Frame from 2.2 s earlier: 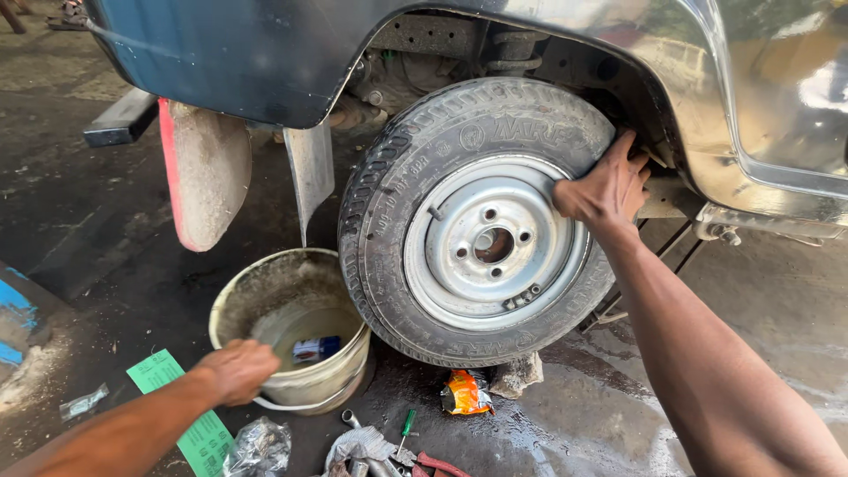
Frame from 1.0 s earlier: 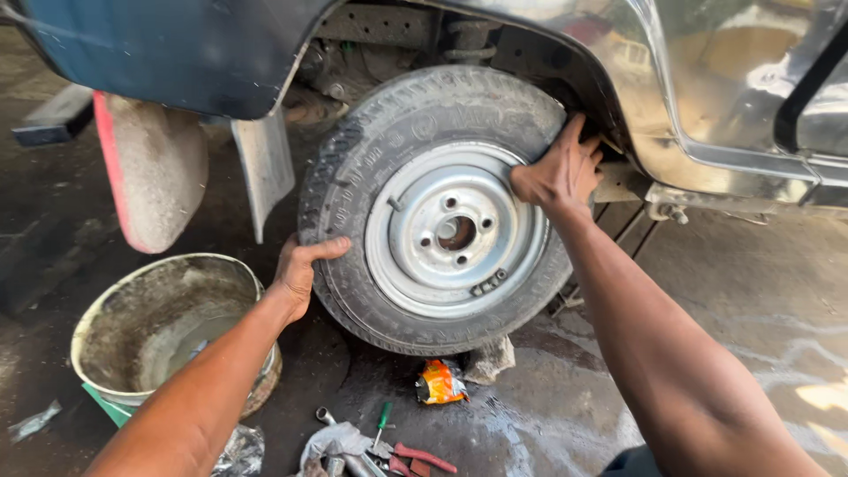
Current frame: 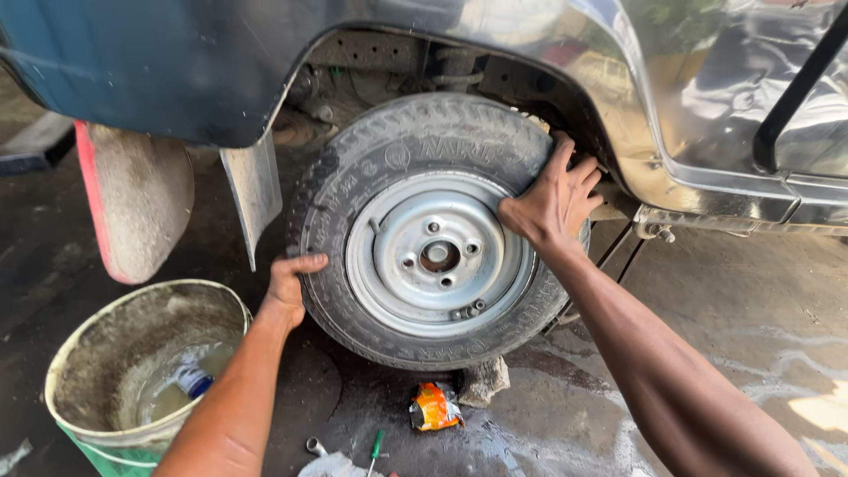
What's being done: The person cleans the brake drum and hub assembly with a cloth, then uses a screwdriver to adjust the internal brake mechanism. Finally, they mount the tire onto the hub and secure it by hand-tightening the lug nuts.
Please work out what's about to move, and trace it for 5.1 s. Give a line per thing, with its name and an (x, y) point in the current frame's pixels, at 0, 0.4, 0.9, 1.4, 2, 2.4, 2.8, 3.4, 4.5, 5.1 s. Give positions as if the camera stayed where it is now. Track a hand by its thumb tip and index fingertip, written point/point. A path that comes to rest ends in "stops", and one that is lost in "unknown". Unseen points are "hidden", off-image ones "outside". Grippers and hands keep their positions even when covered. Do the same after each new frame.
grey cloth rag: (331, 468) (331, 468) (331, 468) (331, 468) (331, 468) (331, 468) (331, 468) (331, 468) (331, 468) (357, 443)
left hand: (320, 261)/(328, 245) (325, 277)/(331, 261) (318, 257)/(329, 238) (324, 262)/(324, 228) (332, 299)/(332, 328) (401, 276)/(433, 307) (440, 316)/(431, 310) (459, 311)/(456, 312) (359, 414)/(338, 415) (374, 411)/(369, 417)
right hand: (517, 206)/(564, 137) (514, 203)/(552, 133) (518, 203)/(563, 142) (517, 206)/(563, 144) (497, 270)/(511, 218) (463, 354)/(452, 311) (466, 321)/(463, 295) (472, 328)/(467, 304) (412, 409)/(402, 395) (391, 408)/(391, 373)

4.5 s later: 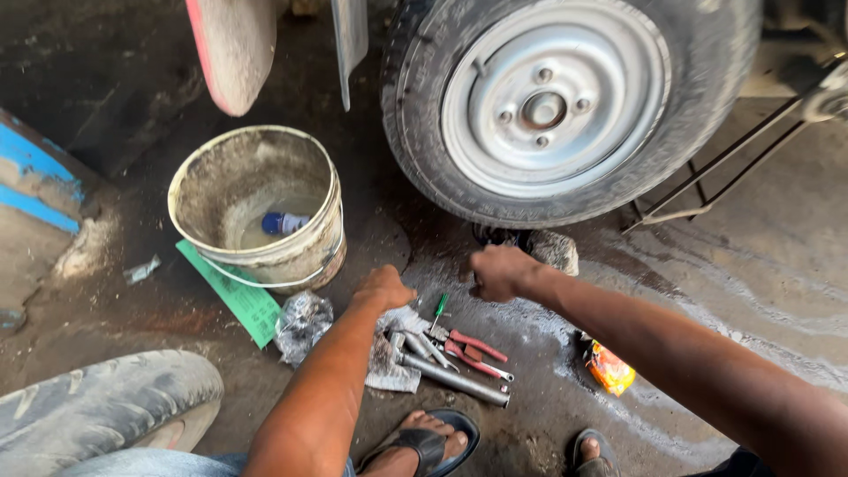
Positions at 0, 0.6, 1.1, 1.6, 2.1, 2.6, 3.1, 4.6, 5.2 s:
grey cloth rag: (395, 344) (423, 314) outside (552, 186) (481, 84) (508, 196) (431, 131) (599, 157) (610, 66)
left hand: (417, 291)/(397, 289) (434, 288)/(429, 293) (503, 124)/(486, 109) (493, 116)/(451, 115) outside/(436, 63) (472, 1)/(420, 78) outside/(422, 73) (481, 17)/(429, 72) (483, 27)/(434, 72)
right hand: (474, 290)/(463, 277) (455, 285)/(454, 254) (630, 65)/outside (496, 195)/(562, 175) (531, 64)/(523, 69) (509, 228)/(495, 202) (438, 179)/(470, 111) (608, 184)/(589, 171) (615, 107)/(607, 82)

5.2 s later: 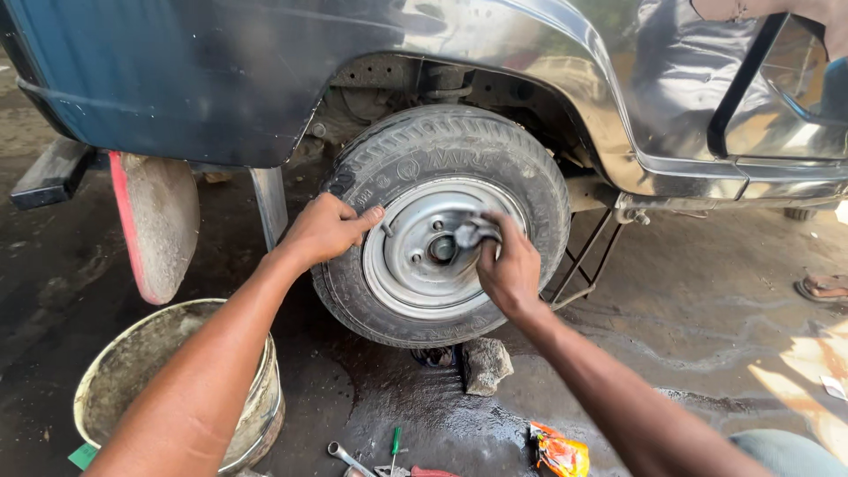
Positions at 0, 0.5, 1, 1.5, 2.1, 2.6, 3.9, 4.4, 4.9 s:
grey cloth rag: (474, 235) (468, 267) (476, 257) (471, 254) (481, 230) (480, 254) (470, 296) (402, 239) (408, 260)
left hand: (385, 216)/(354, 246) (386, 221)/(354, 249) (383, 223)/(353, 249) (384, 227)/(354, 249) (380, 226)/(349, 251) (381, 227)/(348, 250) (386, 229)/(356, 250) stops
right hand: (488, 250)/(479, 232) (459, 285)/(473, 262) (469, 298)/(472, 236) (475, 273)/(471, 232) (487, 264)/(474, 217) (492, 277)/(483, 259) (483, 307)/(494, 303) (413, 250)/(413, 250) (435, 275)/(444, 258)

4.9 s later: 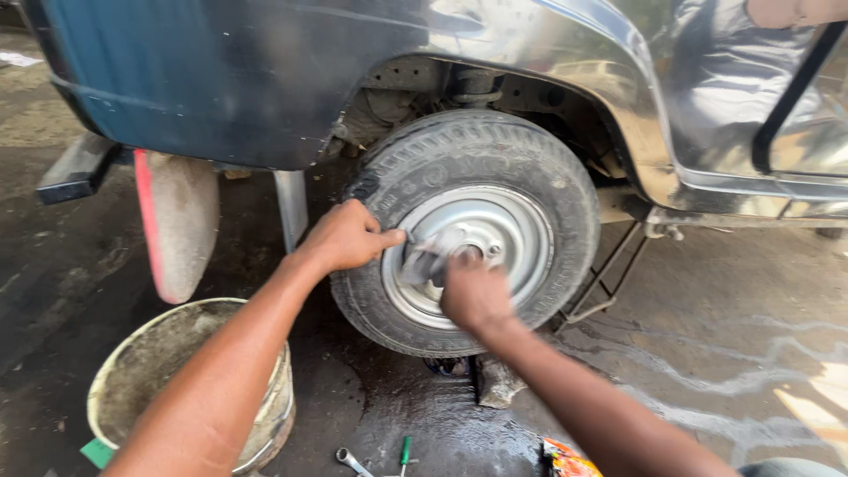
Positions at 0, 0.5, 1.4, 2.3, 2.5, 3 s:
grey cloth rag: (425, 264) (461, 262) (440, 291) (466, 287) stops
right hand: (453, 281)/(462, 264) (505, 263)/(501, 264) (473, 305)/(463, 293) (504, 276)/(513, 277) (505, 294)/(505, 280) (491, 292)/(487, 272)

